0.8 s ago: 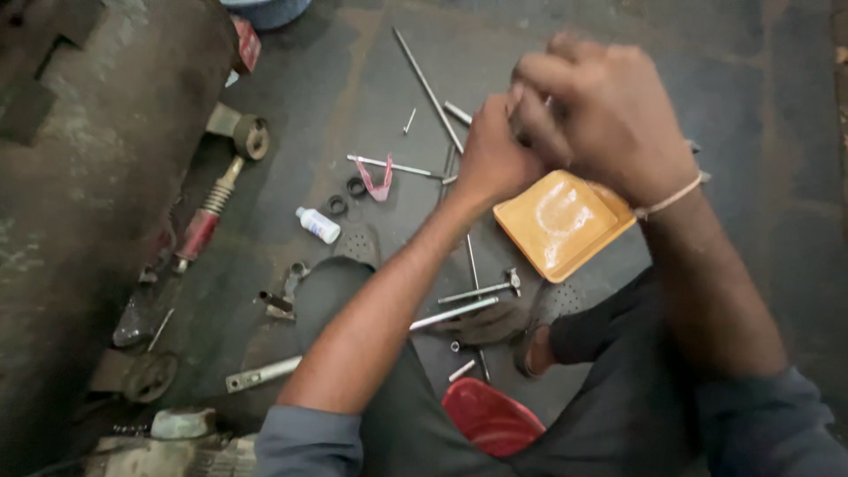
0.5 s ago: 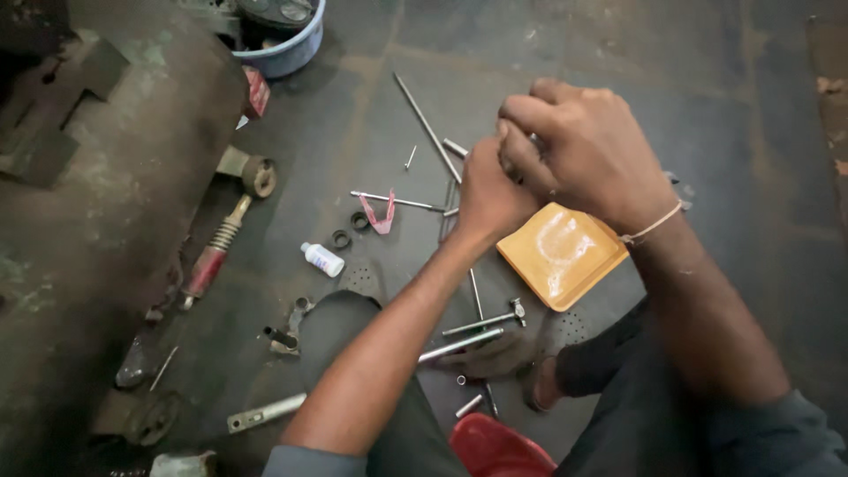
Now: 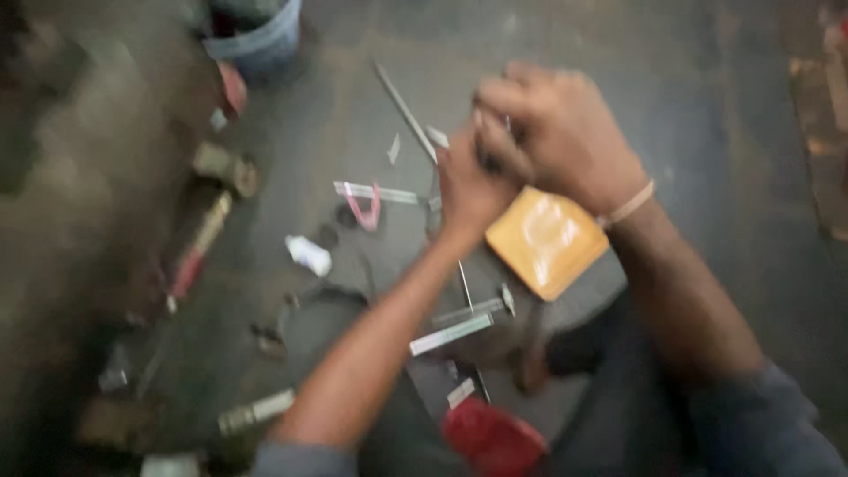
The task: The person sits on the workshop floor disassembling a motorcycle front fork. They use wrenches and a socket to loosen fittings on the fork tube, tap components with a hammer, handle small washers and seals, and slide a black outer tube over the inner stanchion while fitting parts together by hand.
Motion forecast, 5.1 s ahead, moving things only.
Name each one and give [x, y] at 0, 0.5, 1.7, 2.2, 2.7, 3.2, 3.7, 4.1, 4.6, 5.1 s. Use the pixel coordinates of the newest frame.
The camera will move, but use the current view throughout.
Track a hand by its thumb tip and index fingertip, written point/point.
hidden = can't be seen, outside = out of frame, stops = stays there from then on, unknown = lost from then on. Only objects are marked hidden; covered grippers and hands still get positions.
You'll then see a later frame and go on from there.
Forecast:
metal motorcycle fork leg: [488, 159] [464, 210] [498, 145] [497, 134] [495, 139] [460, 167] [442, 178] [445, 177] stops
open-ended wrench: hidden hidden hidden [555, 176] [543, 172] [528, 231] [488, 341] hidden hidden hidden
metal fork cap bolt: hidden hidden hidden hidden [528, 87] hidden hidden hidden [485, 290] [485, 290]
left hand: [526, 138]/[506, 131] [551, 176]/[529, 151] [545, 141]/[524, 109] [543, 137]/[524, 121] [539, 141]/[530, 123] [508, 127]/[480, 131] [493, 136]/[461, 144] [494, 139]/[464, 149] [510, 133]/[479, 143] [488, 121]/[472, 132]
right hand: [480, 126]/[494, 118] [479, 131]/[497, 128] [508, 96]/[512, 114] [517, 53]/[512, 86] [534, 37]/[521, 60] [502, 132]/[496, 152] [467, 273]/[476, 273] [473, 287]/[489, 270] [479, 291]/[494, 283] [465, 321]/[473, 316]

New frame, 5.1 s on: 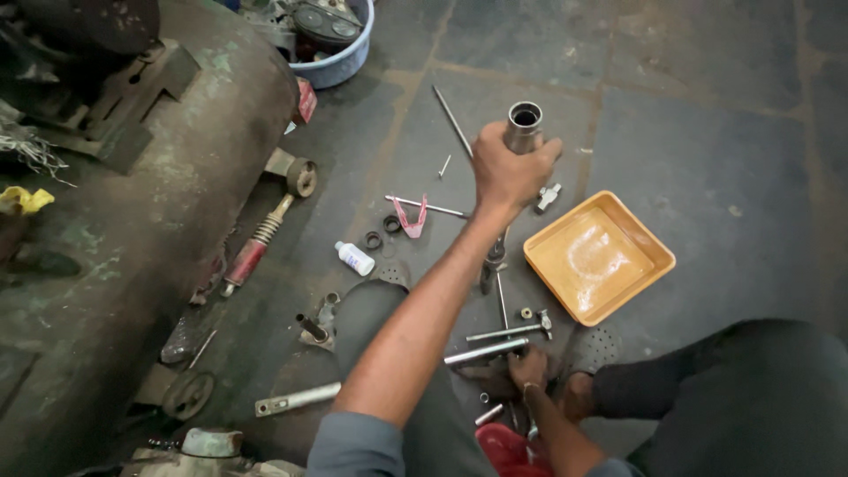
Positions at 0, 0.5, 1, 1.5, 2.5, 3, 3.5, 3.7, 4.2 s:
left hand: [553, 140]/[535, 150] [557, 139]/[544, 145] [555, 145]/[540, 154] [553, 144]/[539, 155] [561, 144]/[543, 154] [554, 155]/[537, 163] [549, 171]/[532, 175] [548, 177]/[540, 180] [564, 185]/[564, 162]
right hand: [504, 343]/[513, 339] [504, 344]/[519, 337] [503, 344]/[516, 336] [504, 344]/[521, 335] [520, 321]/[538, 307] [589, 93]/[594, 69] [530, 180]/[536, 130] [527, 174]/[534, 137] [530, 182]/[539, 147]

